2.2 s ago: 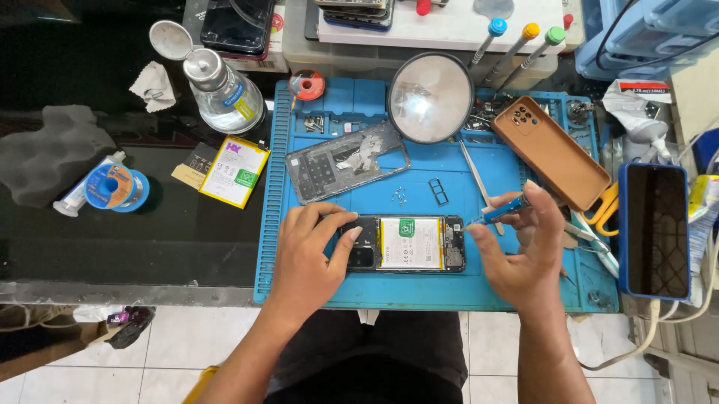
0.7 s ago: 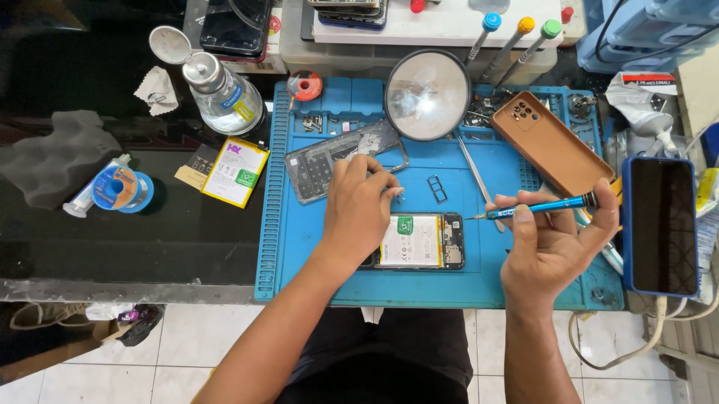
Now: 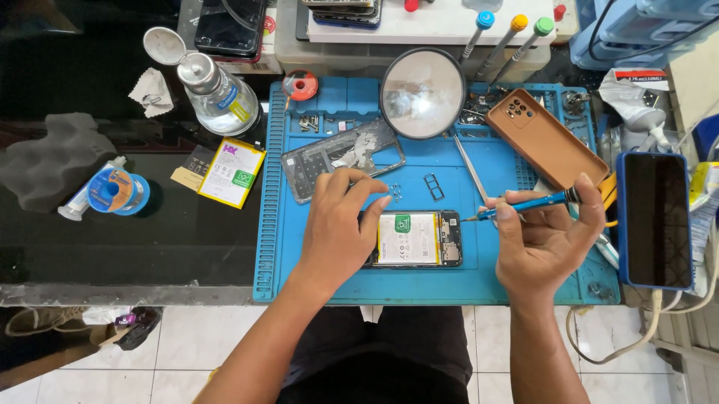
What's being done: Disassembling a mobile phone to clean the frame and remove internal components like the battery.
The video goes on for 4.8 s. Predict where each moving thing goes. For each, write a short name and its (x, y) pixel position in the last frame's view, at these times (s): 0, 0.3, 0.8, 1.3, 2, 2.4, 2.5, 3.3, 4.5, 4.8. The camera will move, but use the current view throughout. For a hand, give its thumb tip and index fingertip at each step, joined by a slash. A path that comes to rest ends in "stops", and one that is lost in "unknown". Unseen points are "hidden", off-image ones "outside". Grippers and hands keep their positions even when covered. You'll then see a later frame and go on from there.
blue precision screwdriver: (524, 206) (515, 212) (495, 213) (495, 210) (493, 210) (498, 208) (493, 212) (499, 207) (512, 208) (512, 209)
left hand: (384, 199)/(385, 190) (372, 212)/(369, 201) (373, 212)/(373, 208) (374, 214)/(372, 214) (373, 215)/(372, 213) (373, 215)/(373, 213) (374, 214)/(373, 212) (373, 215)/(372, 214) (412, 227)/(409, 221) (436, 233)/(433, 225)
right hand: (507, 205)/(577, 182) (501, 209)/(561, 186) (480, 222)/(522, 192) (486, 219)/(521, 187) (469, 225)/(522, 183) (480, 222)/(526, 182) (472, 225)/(519, 186) (471, 223)/(532, 181) (501, 214)/(550, 180) (503, 215)/(552, 180)

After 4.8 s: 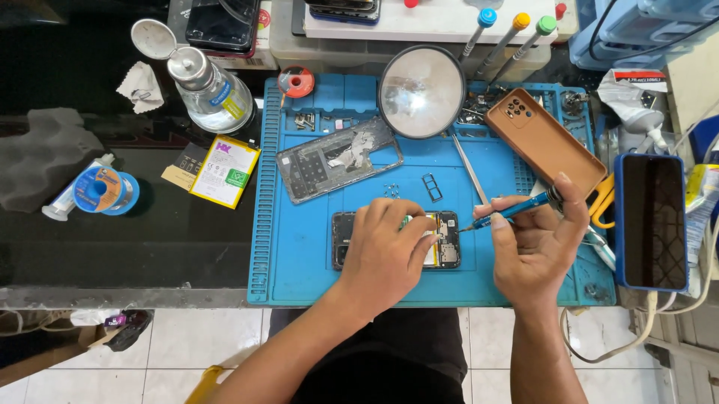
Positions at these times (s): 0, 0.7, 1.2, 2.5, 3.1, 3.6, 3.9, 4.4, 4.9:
blue precision screwdriver: (512, 211) (534, 209) (523, 214) (494, 232) (491, 234) (494, 231) (498, 228) (499, 224) (500, 223)
left hand: (435, 235)/(431, 227) (398, 189)/(401, 182) (393, 188)/(399, 175) (430, 266)/(433, 250) stops
right hand: (503, 217)/(554, 182) (521, 210)/(592, 184) (511, 215)/(574, 188) (478, 238)/(507, 223) (479, 241)/(505, 227) (482, 238)/(512, 215) (487, 235)/(518, 210) (482, 232)/(518, 208) (491, 231)/(529, 199)

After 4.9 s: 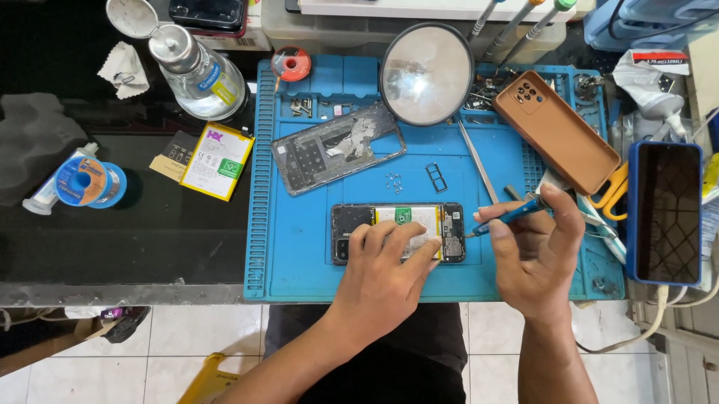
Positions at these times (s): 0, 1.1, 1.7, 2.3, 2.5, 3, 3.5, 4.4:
blue precision screwdriver: (509, 217) (516, 220) (508, 225) (507, 222) (507, 222) (511, 224) (521, 230) (522, 223)
right hand: (498, 225)/(541, 191) (512, 224)/(561, 195) (496, 231)/(536, 207) (493, 234)/(533, 202) (497, 233)/(535, 203) (489, 235)/(544, 204) (503, 234)/(569, 209) (505, 225)/(573, 197)

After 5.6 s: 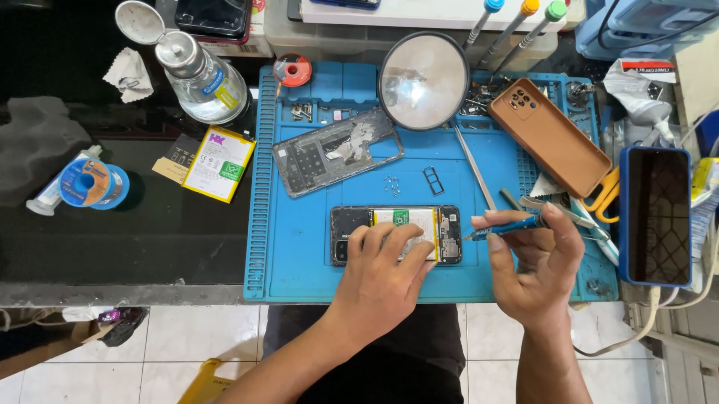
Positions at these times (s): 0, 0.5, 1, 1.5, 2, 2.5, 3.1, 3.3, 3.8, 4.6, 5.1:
blue precision screwdriver: (508, 227) (508, 228) (517, 231) (485, 240) (525, 243) (536, 246) (526, 245) (518, 244) (509, 249) (494, 264) (496, 256)
left hand: (430, 262)/(427, 248) (430, 263)/(429, 247) (430, 262)/(429, 248) (429, 259)/(424, 250) (410, 214)/(408, 212) (388, 198)/(395, 180) (420, 258)/(414, 241) (421, 263)/(414, 240) (420, 263)/(413, 241) (420, 260)/(413, 236) (421, 260)/(413, 235)
right hand: (498, 237)/(543, 207) (497, 240)/(539, 211) (500, 236)/(558, 209) (468, 248)/(525, 217) (505, 248)/(580, 224) (517, 250)/(591, 228) (501, 250)/(570, 223) (494, 252)/(558, 223) (481, 255)/(542, 232) (472, 282)/(520, 260) (468, 272)/(529, 243)

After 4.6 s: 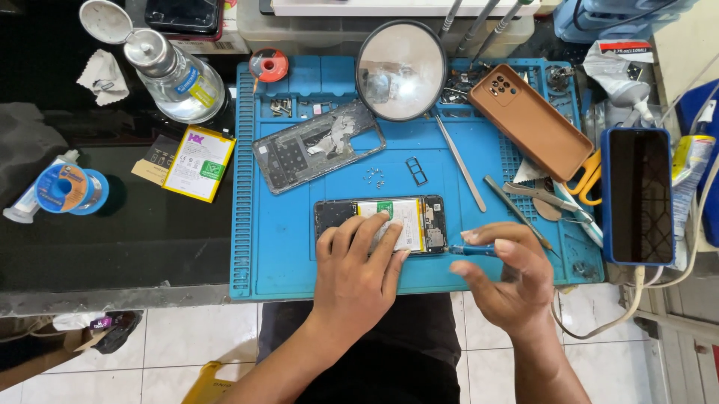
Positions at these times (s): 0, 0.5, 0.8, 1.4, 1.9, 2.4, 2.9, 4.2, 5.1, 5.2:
blue precision screwdriver: (476, 250) (478, 242) (486, 238) (490, 237) (494, 237) (494, 235) (495, 232) (491, 234) (497, 232) (500, 232)
right hand: (457, 270)/(500, 244) (452, 260)/(508, 227) (467, 246)/(518, 222) (480, 248)/(520, 221) (479, 246)/(524, 220) (477, 245)/(528, 215) (476, 243)/(527, 213) (472, 246)/(523, 215) (478, 240)/(538, 209) (481, 240)/(542, 209)

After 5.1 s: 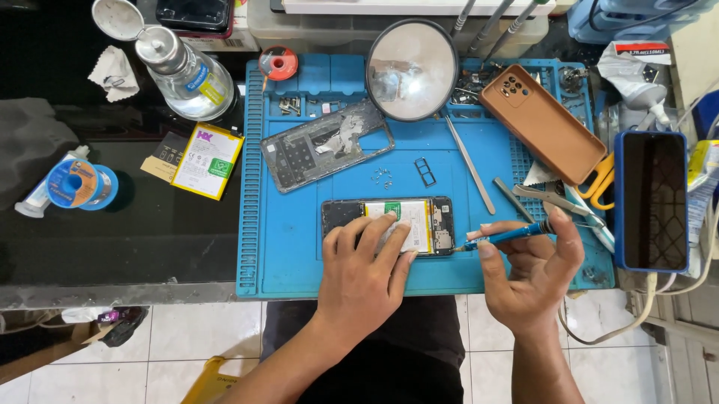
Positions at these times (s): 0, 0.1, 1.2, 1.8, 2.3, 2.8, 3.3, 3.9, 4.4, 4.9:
blue precision screwdriver: (507, 236) (509, 235) (503, 237) (494, 246) (495, 248) (493, 247) (495, 245) (504, 241) (530, 242) (539, 235)
left hand: (412, 253)/(405, 230) (412, 253)/(406, 230) (413, 253)/(405, 230) (413, 254)/(406, 229) (413, 254)/(406, 229) (413, 254)/(406, 229) (413, 254)/(406, 229) (413, 255)/(406, 230) (431, 249)/(444, 243) (440, 246)/(444, 251)
right hand: (487, 243)/(550, 213) (489, 243)/(553, 213) (475, 247)/(542, 221) (467, 257)/(534, 233) (472, 257)/(539, 237) (471, 255)/(537, 235) (468, 259)/(538, 233) (484, 251)/(543, 226) (512, 245)/(588, 226) (522, 237)/(601, 217)

